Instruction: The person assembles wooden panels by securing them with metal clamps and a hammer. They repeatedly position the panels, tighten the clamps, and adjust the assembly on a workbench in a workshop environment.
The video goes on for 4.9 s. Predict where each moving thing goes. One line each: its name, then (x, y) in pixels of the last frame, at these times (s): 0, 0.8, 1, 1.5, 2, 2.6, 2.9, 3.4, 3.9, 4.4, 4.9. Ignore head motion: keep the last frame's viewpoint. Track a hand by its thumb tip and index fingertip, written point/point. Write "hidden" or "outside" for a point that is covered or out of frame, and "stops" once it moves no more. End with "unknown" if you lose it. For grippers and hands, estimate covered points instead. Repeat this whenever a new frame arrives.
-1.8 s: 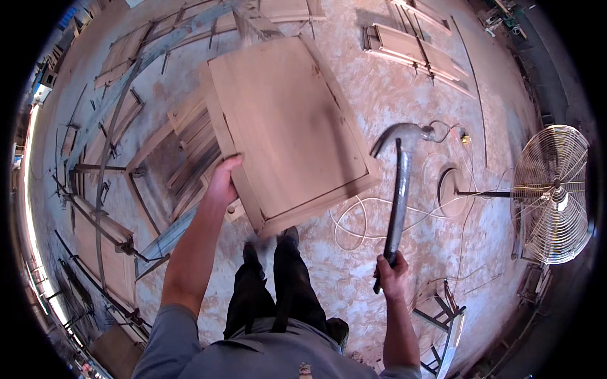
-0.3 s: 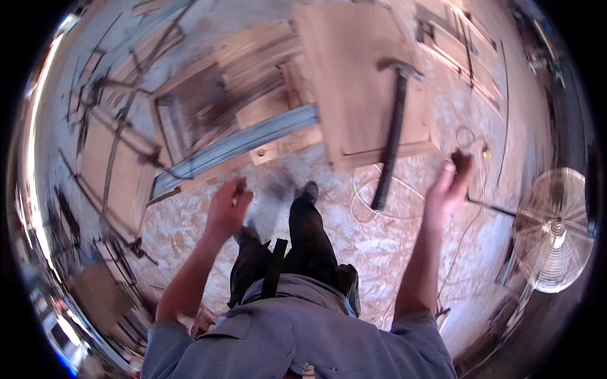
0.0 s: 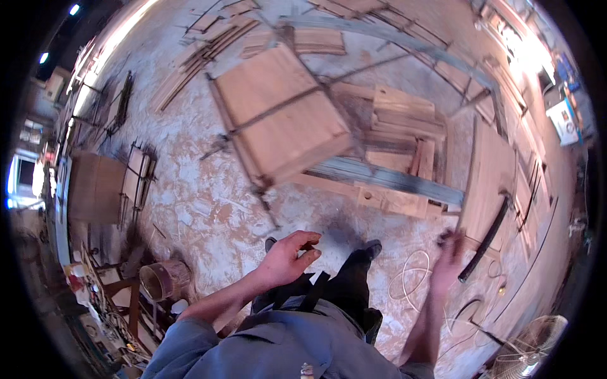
wooden panel with metal bar clamps: (280, 112) (266, 112) (270, 122) (269, 115) (235, 110) (145, 148) (119, 156) (119, 158) (130, 167) (134, 170) (135, 171)
left hand: (308, 252)/(309, 237) (215, 84)/(216, 80) (237, 71)/(232, 70) (240, 61)/(241, 71) (197, 87)/(198, 100) (124, 167)/(132, 174) (108, 189)/(116, 196) (112, 194)/(118, 199) (125, 203)/(131, 207) (129, 204)/(135, 207) (131, 204)/(137, 209)
right hand: (443, 239)/(452, 227) (306, 167)/(304, 173) (306, 171)/(299, 181) (311, 172)/(299, 177) (309, 182)/(303, 186) (189, 116)/(203, 125) (145, 115)/(152, 122) (133, 124)/(138, 128) (137, 137)/(143, 141) (139, 141)/(145, 145) (142, 141)/(149, 143)

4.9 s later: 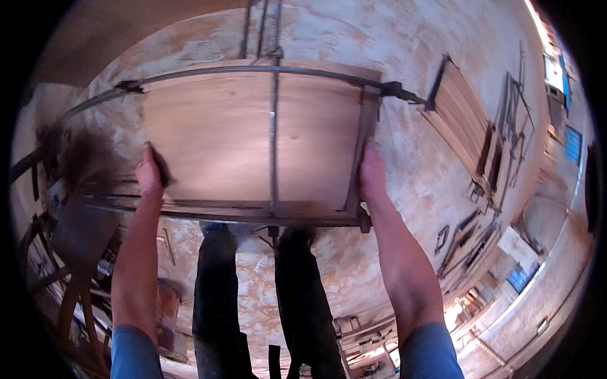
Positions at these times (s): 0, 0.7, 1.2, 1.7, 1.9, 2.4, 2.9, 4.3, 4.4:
wooden panel with metal bar clamps: (261, 142) (212, 159) (212, 159) hidden hidden hidden hidden hidden hidden
left hand: (152, 142)/(155, 154) (214, 359)/(222, 358) outside/(304, 377) outside outside outside outside outside outside
right hand: (372, 142)/(362, 148) (398, 264)/(400, 258) (275, 368)/(280, 357) outside/(223, 378) outside/(212, 378) outside outside outside outside

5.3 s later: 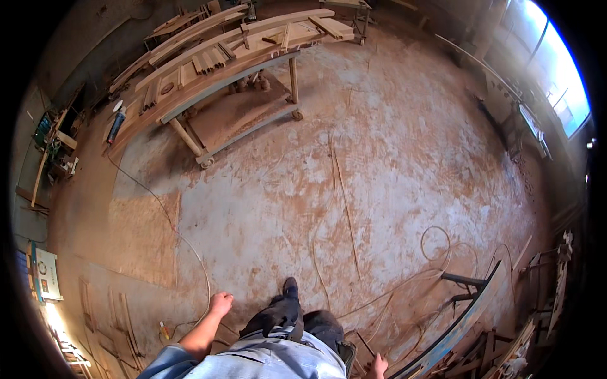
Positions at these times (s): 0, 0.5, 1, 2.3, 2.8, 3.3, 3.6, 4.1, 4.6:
grooved wooden rail with mortise: (286, 36) (286, 36) (286, 36) (273, 18) (250, 33) (242, 42) (247, 37) (257, 21) (268, 18)
left hand: (229, 298)/(228, 298) (221, 235)/(221, 239) (220, 207)/(223, 209) (258, 164)/(261, 166) (288, 201)/(291, 203) (277, 200)/(282, 199) (272, 193)/(276, 191) (275, 184)/(280, 184) (271, 178)/(276, 180)
right hand: (377, 349)/(374, 352) (381, 248)/(380, 253) (313, 76)/(313, 82) (291, 38)/(285, 46) (278, 57)/(277, 58) (278, 62)/(278, 58) (279, 58)/(278, 58) (284, 33)/(276, 44) (286, 32)/(279, 43)

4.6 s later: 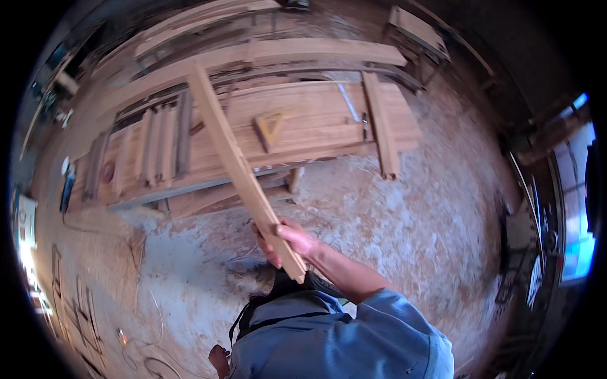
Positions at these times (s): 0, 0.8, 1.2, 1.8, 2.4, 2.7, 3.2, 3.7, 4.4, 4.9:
grooved wooden rail with mortise: (243, 172) (321, 178) (309, 194) (281, 196) (323, 138) (338, 113) (316, 111) (191, 263) outside outside
cigarette: hidden hidden hidden hidden (293, 191) (290, 264) (289, 336) (288, 371) hidden hidden
left hand: (219, 347)/(223, 349) (199, 322)/(202, 325) (202, 323)/(202, 326) (205, 301)/(204, 296) (318, 219)/(300, 192) (313, 227)/(290, 209) (277, 310)/(259, 314) (288, 363)/(291, 365) outside outside
right hand: (277, 227)/(258, 232) (304, 237)/(306, 239) (301, 252)/(297, 256) (279, 262)/(279, 261) (323, 213)/(319, 205) (341, 192)/(344, 179) (327, 189)/(326, 181) (274, 276)/(273, 272) outside outside

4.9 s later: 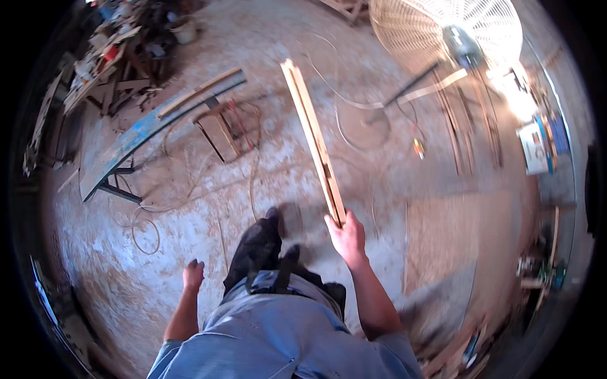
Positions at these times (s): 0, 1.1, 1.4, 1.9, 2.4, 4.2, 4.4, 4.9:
grooved wooden rail with mortise: (315, 144) (283, 14) outside outside outside outside stops
left hand: (200, 265)/(197, 265) (205, 81)/(205, 85) (209, 50)/(208, 53) outside outside outside outside outside
right hand: (325, 218)/(338, 216) (283, 18)/(288, 23) outside outside outside outside outside outside

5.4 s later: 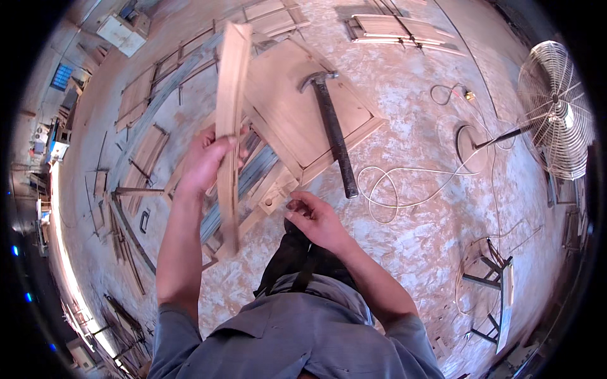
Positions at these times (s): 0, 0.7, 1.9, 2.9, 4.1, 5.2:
framed wooden panel: (305, 104) (305, 104) (305, 104) (290, 101) (251, 131) (263, 199)
claw hammer: (333, 130) (333, 130) (333, 130) (333, 124) (315, 127) (308, 158)
grooved wooden rail with mortise: (229, 137) (279, 174) (399, 150) (385, 120) (373, 105) (329, 103)
left hand: (233, 138)/(241, 123) (262, 189)/(264, 161) (231, 117)/(232, 124) (249, 102)/(254, 104) (222, 164)/(228, 156) (253, 248)/(251, 243)
right hand: (290, 215)/(292, 199) (307, 214)/(315, 192) (371, 199)/(373, 199) (375, 128)/(367, 133) (370, 114)/(362, 115) (331, 110)/(319, 118)

